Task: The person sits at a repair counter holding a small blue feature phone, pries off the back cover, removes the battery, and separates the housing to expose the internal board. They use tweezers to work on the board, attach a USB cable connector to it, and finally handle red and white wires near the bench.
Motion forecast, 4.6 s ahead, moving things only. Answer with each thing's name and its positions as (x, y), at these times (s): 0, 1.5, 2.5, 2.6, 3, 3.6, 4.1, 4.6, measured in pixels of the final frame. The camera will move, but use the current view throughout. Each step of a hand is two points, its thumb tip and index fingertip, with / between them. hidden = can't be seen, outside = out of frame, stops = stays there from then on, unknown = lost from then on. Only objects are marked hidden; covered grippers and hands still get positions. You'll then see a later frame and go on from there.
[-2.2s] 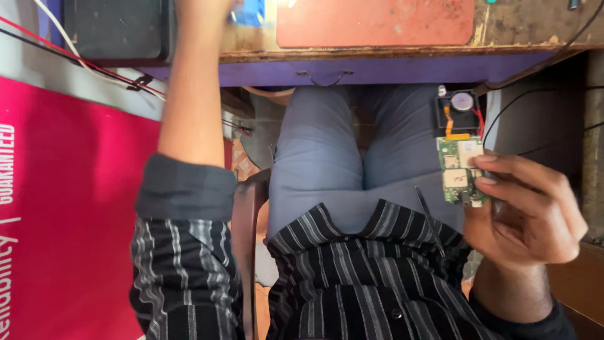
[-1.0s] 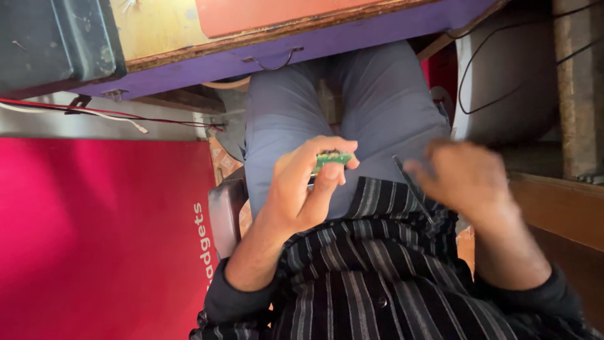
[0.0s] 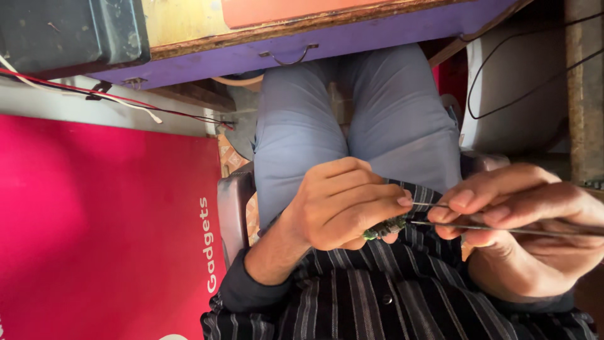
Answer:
green phone circuit board: (387, 228) (387, 242) (387, 233) (387, 233) (385, 231) (388, 234) stops
black metal tweezers: (510, 228) (499, 253) (499, 252) (503, 245) (498, 257) (502, 256) (483, 280) (501, 264)
left hand: (395, 224)/(402, 196) (415, 237)/(393, 205) (405, 235)/(398, 203) (404, 238)/(398, 203) (409, 240)/(395, 204) (415, 243)/(397, 206) (412, 252)/(401, 207) (409, 244)/(399, 208)
right hand: (486, 228)/(496, 210) (487, 258)/(433, 240) (456, 247)/(422, 232) (463, 255)/(425, 238) (487, 269)/(426, 238) (395, 256)/(369, 234) (451, 293)/(439, 254) (485, 256)/(433, 246)

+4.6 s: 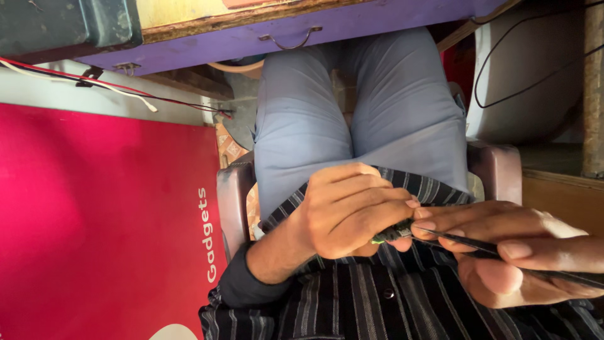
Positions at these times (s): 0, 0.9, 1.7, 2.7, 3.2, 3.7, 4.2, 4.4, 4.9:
green phone circuit board: (394, 232) (396, 225) (400, 234) (362, 164) (358, 133) (360, 133) (385, 141) (390, 152) (396, 174)
black metal tweezers: (510, 258) (516, 232) (519, 235) (569, 145) (551, 70) (535, 0) outside stops
black USB cable: (494, 12) (494, 12) (494, 12) (494, 12) (487, 20) (484, 24) (564, 120) (559, 141) (562, 174)
left hand: (417, 239)/(407, 201) (420, 230)/(414, 192) (412, 211)/(414, 192) (374, 173)/(389, 147) (350, 141)/(374, 108) (380, 152)/(373, 96) (404, 174)/(403, 109) (407, 186)/(406, 119) (406, 204)/(406, 134)
right hand: (492, 250)/(438, 239) (464, 215)/(449, 234) (514, 227)/(467, 224) (539, 142)/(527, 125) outside (446, 17)/(456, 22) (462, 134)/(450, 116) (442, 150)/(441, 130) (437, 166)/(440, 152)

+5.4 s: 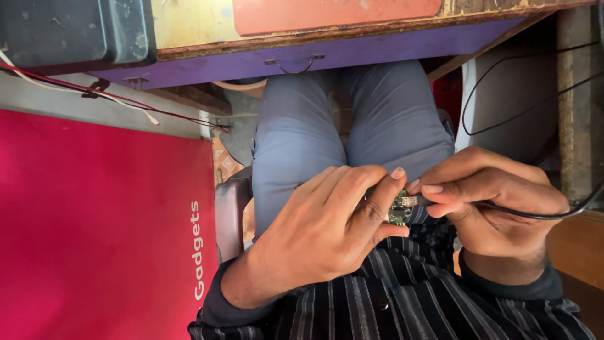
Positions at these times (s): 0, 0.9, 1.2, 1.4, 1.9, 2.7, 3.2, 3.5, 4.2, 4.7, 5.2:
green phone circuit board: (397, 208) (400, 214) (401, 216) (401, 217) (402, 216) (407, 217) (410, 220) (409, 217) (406, 201) (390, 198) (408, 206)
black USB cable: (533, 216) (530, 225) (531, 226) (532, 227) (530, 227) (528, 228) (526, 229) (523, 226) (513, 194) (482, 113) (509, 150)
left hand: (402, 236)/(402, 170) (403, 244)/(403, 183) (404, 245)/(404, 184) (404, 245)/(407, 182) (404, 244)/(405, 183) (411, 243)/(408, 181) (417, 240)/(408, 180) (414, 236)/(404, 177) (414, 229)/(404, 170) (369, 185)/(423, 196) (388, 201)/(429, 222)
right hand: (431, 191)/(438, 189) (434, 201)/(444, 197) (435, 201)/(445, 197) (435, 204)/(445, 198) (436, 205)/(446, 200) (437, 209)/(451, 199) (427, 204)/(445, 198) (430, 202)/(448, 201) (437, 201)/(437, 168) (483, 169)/(474, 161) (448, 187)/(443, 172)

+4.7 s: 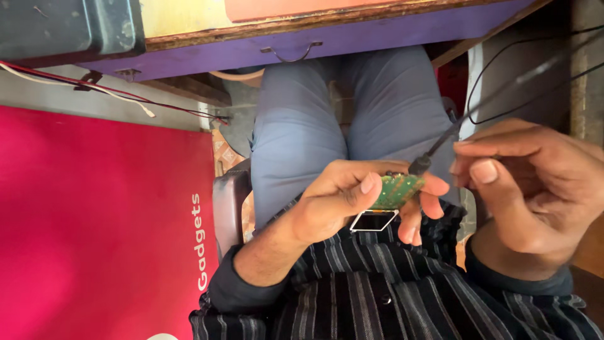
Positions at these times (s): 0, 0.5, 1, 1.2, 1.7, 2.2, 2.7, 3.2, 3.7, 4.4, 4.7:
green phone circuit board: (392, 193) (411, 201) (414, 199) (410, 193) (389, 177) (395, 162) (402, 176) (411, 198) (409, 189) (412, 202) (413, 204)
black USB cable: (491, 102) (518, 141) (514, 149) (524, 166) (425, 166) (522, 35) (511, 38) (479, 78) (498, 79) (469, 86) (462, 87)
left hand: (370, 179)/(426, 190) (389, 196)/(432, 216) (399, 207)/(441, 193) (415, 223)/(414, 172) (394, 198)/(394, 142) (388, 180)/(399, 119) (384, 204)/(386, 144) (403, 224)/(405, 177) (410, 212)/(409, 179) (410, 226)/(411, 173) (412, 229)/(411, 173)
right hand: (489, 161)/(480, 152) (452, 181)/(448, 165) (451, 182)/(450, 169) (459, 177)/(453, 153) (427, 187)/(443, 159) (422, 159)/(423, 143) (430, 180)/(439, 154) (431, 194)/(448, 166) (431, 195)/(449, 163) (422, 206)/(441, 177) (423, 207)/(444, 180)

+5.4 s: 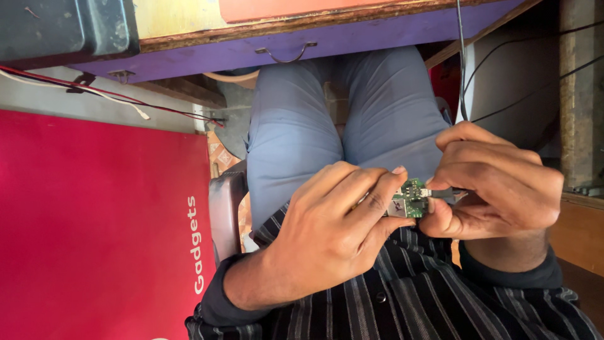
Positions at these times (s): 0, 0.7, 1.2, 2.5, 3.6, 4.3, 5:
green phone circuit board: (408, 199) (408, 200) (407, 202) (382, 198) (383, 202) (386, 195) (390, 195)
black USB cable: (462, 85) (472, 85) (466, 86) (522, 100) (508, 109) (518, 106) (506, 100)
left hand: (409, 224)/(404, 169) (410, 224)/(403, 170) (408, 229)/(401, 173) (376, 228)/(395, 176) (381, 234)/(398, 176) (386, 222)/(394, 166) (391, 221)/(397, 164)
right hand: (416, 203)/(435, 178) (416, 200)/(436, 173) (424, 204)/(438, 179) (450, 212)/(468, 187) (422, 222)/(438, 198) (428, 206)/(438, 186) (430, 192)/(436, 177)

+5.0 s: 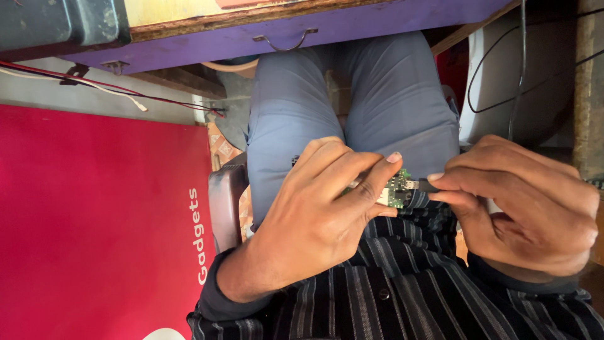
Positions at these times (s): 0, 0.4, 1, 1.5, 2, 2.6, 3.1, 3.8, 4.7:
green phone circuit board: (394, 190) (392, 185) (389, 178) (396, 190) (401, 197) (405, 199) stops
black USB cable: (520, 90) (517, 89) (509, 73) (509, 82) (499, 84) (501, 83) (503, 83) (507, 82) (513, 82)
right hand: (436, 186)/(443, 172) (434, 180)/(442, 168) (421, 175)/(428, 158) (413, 192)/(427, 166) (413, 205)/(432, 175) (418, 205)/(438, 173) (418, 205)/(439, 174) (419, 209)/(435, 175) (421, 206)/(436, 179)

